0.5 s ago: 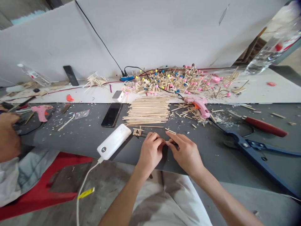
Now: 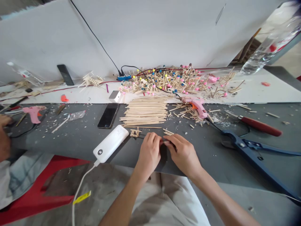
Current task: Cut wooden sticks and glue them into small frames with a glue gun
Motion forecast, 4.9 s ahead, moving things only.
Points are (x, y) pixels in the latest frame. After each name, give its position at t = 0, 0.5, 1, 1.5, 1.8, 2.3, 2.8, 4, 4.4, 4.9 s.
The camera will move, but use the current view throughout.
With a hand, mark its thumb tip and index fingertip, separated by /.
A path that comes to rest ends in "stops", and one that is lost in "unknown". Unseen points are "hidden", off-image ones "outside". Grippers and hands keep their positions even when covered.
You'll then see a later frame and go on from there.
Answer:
small glued wooden stick piece: (163, 140) (164, 141) (164, 142) (166, 143) (165, 143) (163, 142) (163, 140) (173, 104) (172, 106) (175, 106)
left hand: (158, 141)/(163, 145) (160, 140)/(162, 142) (161, 142)/(164, 145) (161, 143)/(164, 145) (162, 146)/(166, 145) (162, 143)/(163, 144) (159, 140)/(159, 142) (173, 108)/(172, 98) (172, 111)/(172, 100) (178, 111)/(174, 100)
right hand: (169, 141)/(164, 139) (167, 142)/(164, 142) (168, 143)/(164, 146) (178, 134)/(177, 139) (168, 141)/(166, 145) (166, 144)/(164, 145) (169, 140)/(167, 141) (176, 108)/(174, 113) (176, 109)/(171, 113) (180, 105)/(174, 107)

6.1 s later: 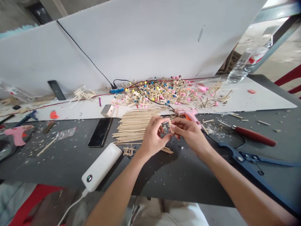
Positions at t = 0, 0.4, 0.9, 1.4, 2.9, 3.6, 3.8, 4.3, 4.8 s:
small glued wooden stick piece: (171, 126) (170, 125) (172, 126) (171, 125) (172, 128) (174, 128) (174, 127) (174, 126) (164, 121)
pink hot glue gun: (190, 116) (190, 116) (190, 116) (190, 116) (194, 109) (182, 114) (182, 114) (181, 115) (199, 106)
left hand: (175, 133)/(171, 120) (174, 133)/(171, 121) (173, 133)/(171, 120) (174, 134)/(170, 121) (175, 134)/(169, 124) (180, 137)/(173, 126) (179, 137)/(172, 125) (177, 137)/(172, 124) (168, 127)/(162, 118)
right hand: (171, 125)/(171, 124) (171, 126)/(169, 126) (171, 126)/(169, 129) (170, 126)/(169, 128) (194, 110)/(192, 113) (175, 128)/(180, 126) (175, 128)/(180, 126) (174, 130)/(180, 128) (191, 115)/(193, 115)

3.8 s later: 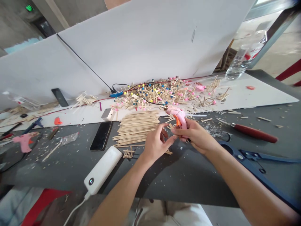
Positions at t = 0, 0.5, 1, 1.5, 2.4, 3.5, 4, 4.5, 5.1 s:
small glued wooden stick piece: (172, 128) (171, 127) (161, 122) (161, 123) (162, 124) (162, 123) (163, 124) stops
pink hot glue gun: (178, 115) (177, 116) (194, 106) (198, 108) (193, 113) stops
left hand: (177, 137)/(169, 126) (175, 137)/(170, 124) (164, 128)/(159, 119) (162, 128)/(159, 120) (164, 130)/(161, 121) (164, 129)/(162, 122) (165, 130)/(162, 122) (165, 131)/(162, 122) (166, 133)/(163, 122)
right hand: (171, 129)/(177, 127) (170, 130)/(177, 129) (186, 115)/(189, 115) (184, 118)/(200, 123) (187, 123)/(199, 126) stops

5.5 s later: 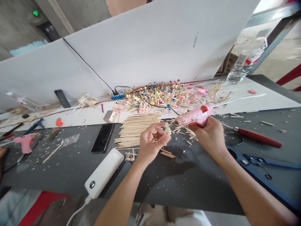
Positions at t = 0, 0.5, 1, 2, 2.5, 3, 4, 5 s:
small glued wooden stick piece: (168, 129) (168, 130) (169, 130) (170, 131) (164, 127) (162, 125) stops
pink hot glue gun: (196, 116) (196, 115) (196, 115) (197, 114) (204, 112) (201, 116) (201, 119) (201, 119)
left hand: (170, 137)/(167, 125) (171, 137)/(167, 125) (171, 138)/(167, 125) (172, 139)/(168, 126) (166, 134)/(162, 123) (164, 132)/(161, 122) stops
right hand: (190, 125)/(201, 128) (190, 124)/(201, 127) (190, 124)/(201, 127) (192, 123)/(201, 126) (192, 121)/(203, 121) (200, 122)/(204, 123) (168, 150)/(162, 147) (173, 154)/(163, 147)

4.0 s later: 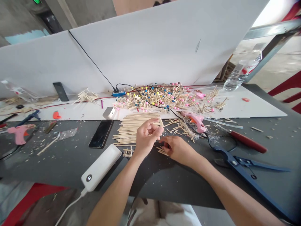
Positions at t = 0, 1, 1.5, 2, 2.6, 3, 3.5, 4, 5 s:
small glued wooden stick piece: (161, 122) (162, 123) (162, 122) (162, 124) (167, 129) (170, 131) stops
short wooden stick: (164, 149) (165, 148) (165, 145) (165, 144) (177, 130) (176, 130) (175, 130) (174, 131) (173, 131)
left hand: (163, 129)/(159, 121) (164, 128)/(161, 122) (163, 128)/(161, 122) (164, 129)/(161, 122) (170, 138)/(166, 125) (171, 140)/(168, 127) stops
right hand: (165, 148)/(159, 145) (170, 152)/(160, 145) (169, 152)/(161, 145) (166, 150)/(161, 141) (175, 138)/(172, 123) (175, 139)/(172, 123) stops

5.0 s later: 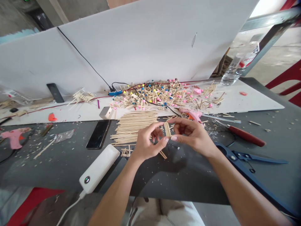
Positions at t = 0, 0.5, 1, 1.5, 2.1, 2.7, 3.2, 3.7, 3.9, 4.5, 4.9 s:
small glued wooden stick piece: (166, 129) (167, 129) (167, 131) (167, 131) (170, 131) (170, 131) (168, 132) (167, 134) (167, 134) (165, 168) (163, 165)
short wooden stick: (169, 129) (169, 128) (169, 130) (169, 131) (172, 130) (172, 130) (170, 132) (169, 134) (169, 133) (165, 167) (164, 163)
left hand: (168, 140)/(166, 125) (168, 139)/(166, 123) (168, 140)/(167, 125) (168, 140)/(167, 125) (170, 141)/(168, 123) (172, 143)/(165, 120) (173, 144)/(165, 121) (175, 147)/(170, 122) (175, 147)/(168, 121) (149, 157)/(152, 152) (156, 171)/(162, 159)
right hand: (172, 136)/(168, 122) (171, 137)/(167, 121) (171, 138)/(168, 124) (171, 139)/(167, 125) (173, 134)/(169, 139) (172, 134)/(172, 140) (170, 136)/(169, 142) (170, 139)/(170, 146) (170, 138)/(170, 143) (168, 169)/(169, 171) (170, 173)/(169, 166)

